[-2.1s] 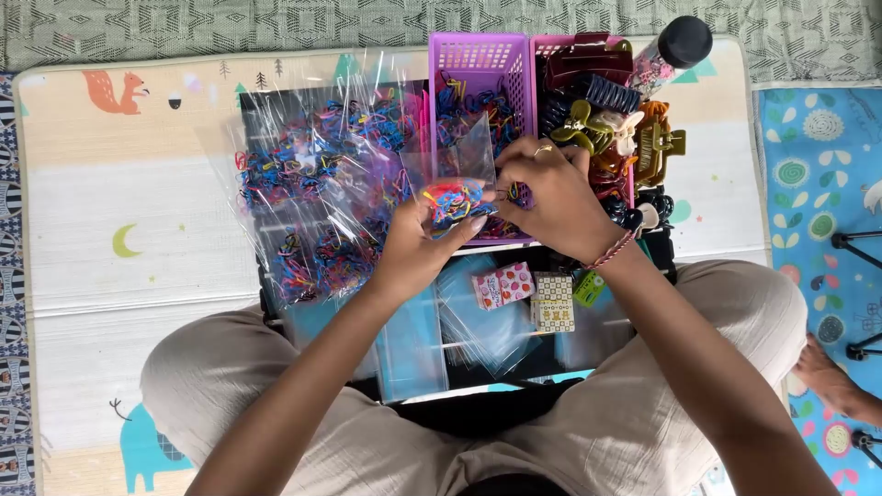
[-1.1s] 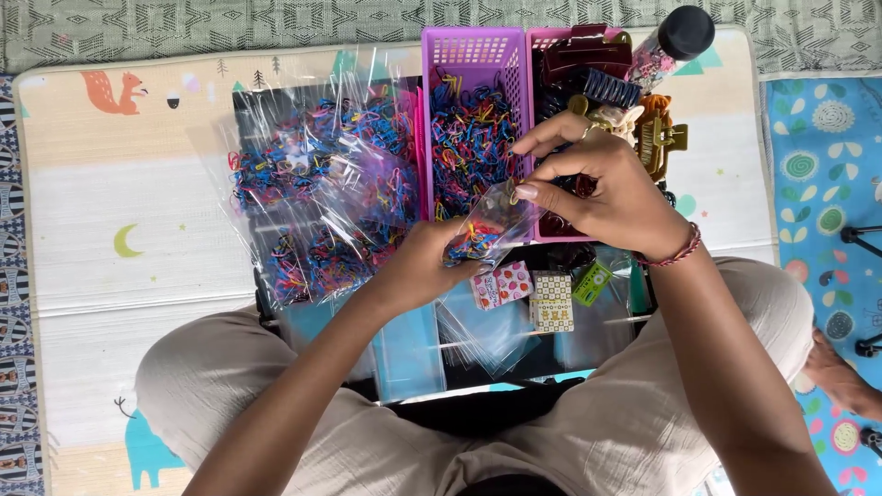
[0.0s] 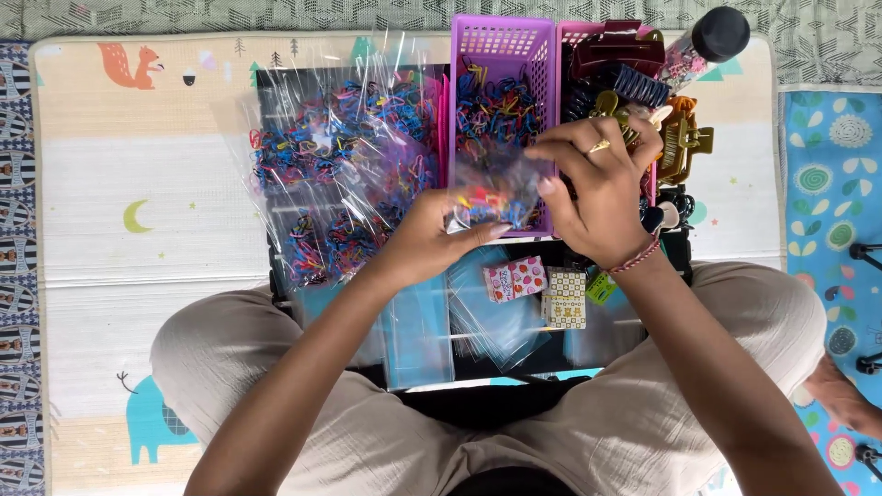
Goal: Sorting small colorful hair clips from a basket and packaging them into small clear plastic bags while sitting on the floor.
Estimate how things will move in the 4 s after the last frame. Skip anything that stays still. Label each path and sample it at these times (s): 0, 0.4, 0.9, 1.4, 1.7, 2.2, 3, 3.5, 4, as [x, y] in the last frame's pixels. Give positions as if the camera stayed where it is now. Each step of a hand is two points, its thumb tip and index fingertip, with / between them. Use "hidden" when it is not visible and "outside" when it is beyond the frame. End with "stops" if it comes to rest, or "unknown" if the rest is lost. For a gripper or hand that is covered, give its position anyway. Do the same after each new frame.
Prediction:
small clear plastic bag: [492, 196] [483, 199] [484, 209] [431, 139] [404, 107] [390, 108] stops
left hand: [497, 233]/[506, 210] [505, 241]/[512, 208] [498, 241]/[498, 207] [401, 122]/[332, 68] [400, 125]/[397, 75] [428, 148]/[402, 103] [433, 150]/[429, 117] [432, 146]/[428, 123] [436, 146]/[428, 129]
right hand: [536, 174]/[528, 155] [501, 205]/[506, 200] [492, 210]/[500, 212] [530, 167]/[525, 160] [532, 163]/[525, 159] [523, 175]/[517, 161] [501, 207]/[504, 198] [495, 284]/[486, 269] [467, 302]/[473, 266]

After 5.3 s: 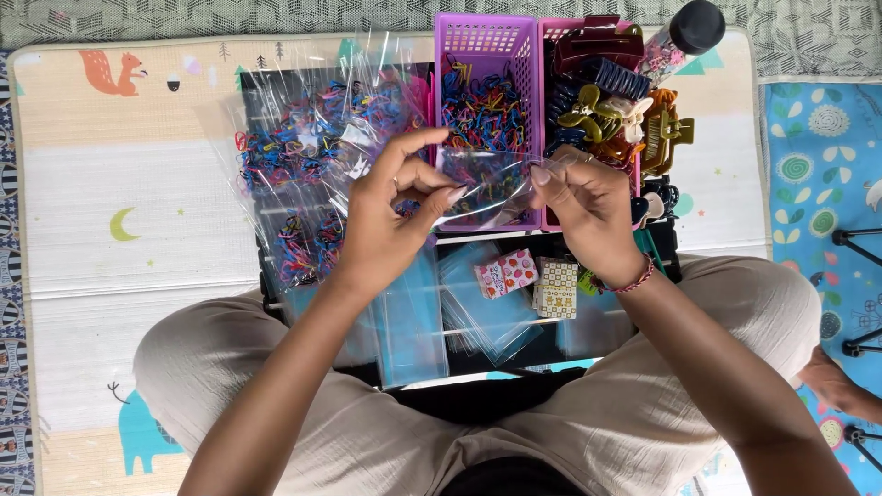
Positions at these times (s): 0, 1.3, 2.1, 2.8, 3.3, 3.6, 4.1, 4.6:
small clear plastic bag: [487, 190] [491, 262] [477, 277] [492, 263] [496, 256] stops
pinch of colorful hair bands: hidden hidden hidden [489, 181] [486, 216] [485, 216] hidden hidden
left hand: [455, 190]/[444, 132] [471, 247]/[473, 250] [475, 254]/[461, 258] [473, 246]/[466, 253] [478, 243]/[474, 246] [477, 239]/[474, 245] [474, 236]/[467, 241] [477, 236]/[466, 239]
right hand: [536, 167]/[537, 207] [500, 218]/[499, 218] [478, 176]/[467, 147] [488, 181]/[498, 173] [488, 227]/[498, 211] [489, 225]/[492, 215] [500, 185]/[511, 182] [506, 164]/[508, 168]

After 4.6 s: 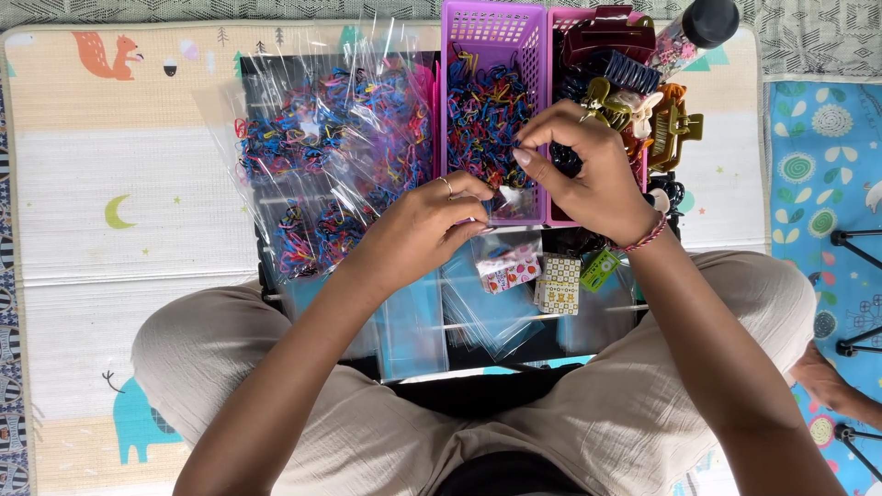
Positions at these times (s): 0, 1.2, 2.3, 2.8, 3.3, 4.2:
small clear plastic bag: [504, 245] [500, 252] [485, 268] [498, 256] [499, 255] [486, 266]
pinch of colorful hair bands: [520, 146] [494, 211] hidden hidden hidden hidden
left hand: [486, 227]/[475, 229] [479, 236]/[483, 239] [480, 253]/[478, 259] [479, 239]/[482, 242] [477, 245]/[478, 241] [477, 250]/[481, 251]
right hand: [519, 153]/[520, 157] [508, 213]/[508, 215] [511, 190]/[525, 183] [494, 217]/[503, 213] [485, 99]/[481, 78] [504, 166]/[488, 166]

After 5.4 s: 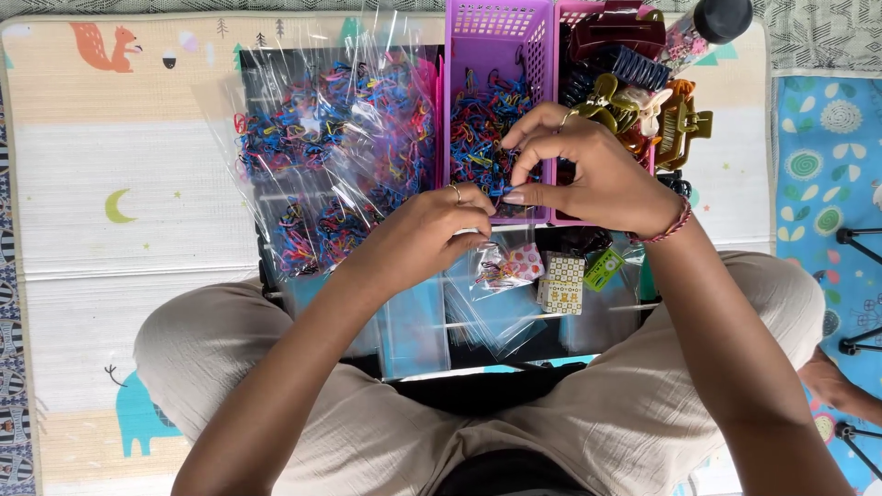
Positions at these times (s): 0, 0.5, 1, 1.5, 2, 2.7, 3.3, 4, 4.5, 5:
right hand: [509, 197]/[516, 187] [514, 172]/[518, 172] [530, 173]/[537, 170] [510, 221]/[513, 212] [532, 166]/[531, 154] [519, 178]/[528, 176] [503, 186]/[509, 187] [513, 162]/[531, 161] [506, 173]/[515, 174] [495, 214]/[506, 221]

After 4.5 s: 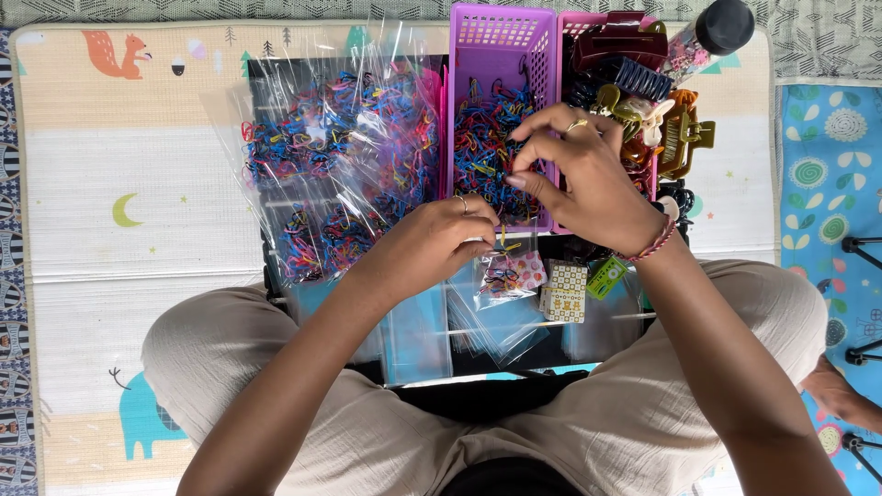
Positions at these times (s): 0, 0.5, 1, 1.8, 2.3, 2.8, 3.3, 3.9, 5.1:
right hand: [511, 177]/[520, 178] [500, 218]/[511, 225] [530, 177]/[536, 168] [514, 200]/[519, 197] [531, 190]/[537, 168] [519, 190]/[532, 179] [509, 221]/[521, 213] [524, 199]/[531, 189] [497, 210]/[509, 207]

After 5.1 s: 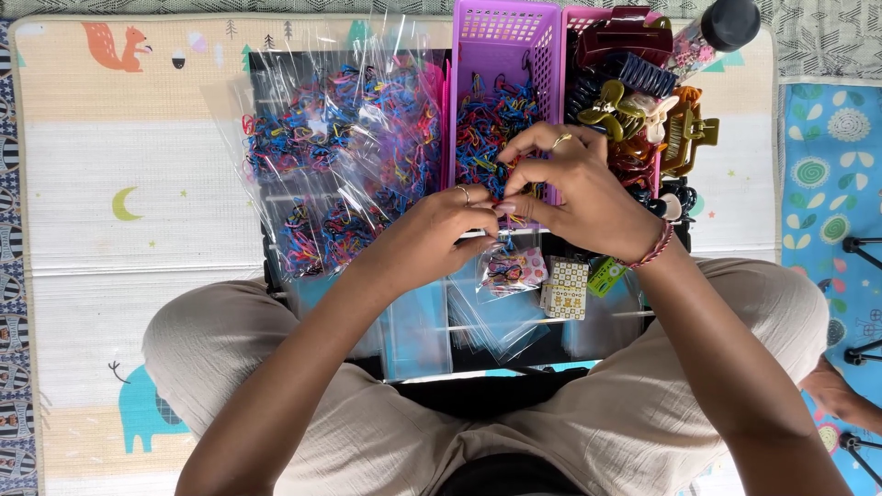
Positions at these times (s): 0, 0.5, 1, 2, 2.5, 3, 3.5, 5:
small clear plastic bag: [509, 258] [511, 257] [511, 260] [507, 263] [510, 257] [512, 257] [512, 249] [468, 138]
pinch of colorful hair bands: hidden hidden hidden [524, 179] [506, 215] [507, 225] hidden hidden
left hand: [490, 241]/[491, 243] [491, 241]/[492, 243] [495, 247]/[495, 252] [491, 245]/[491, 252] [491, 244]/[492, 246] [492, 242]/[495, 245] [491, 233]/[491, 232] [490, 186]/[473, 142]
right hand: [500, 205]/[512, 202] [504, 203]/[519, 217] [528, 180]/[540, 167] [525, 177]/[537, 173] [507, 209]/[514, 207] [504, 213]/[519, 222] [504, 213]/[523, 222] [518, 179]/[533, 168]

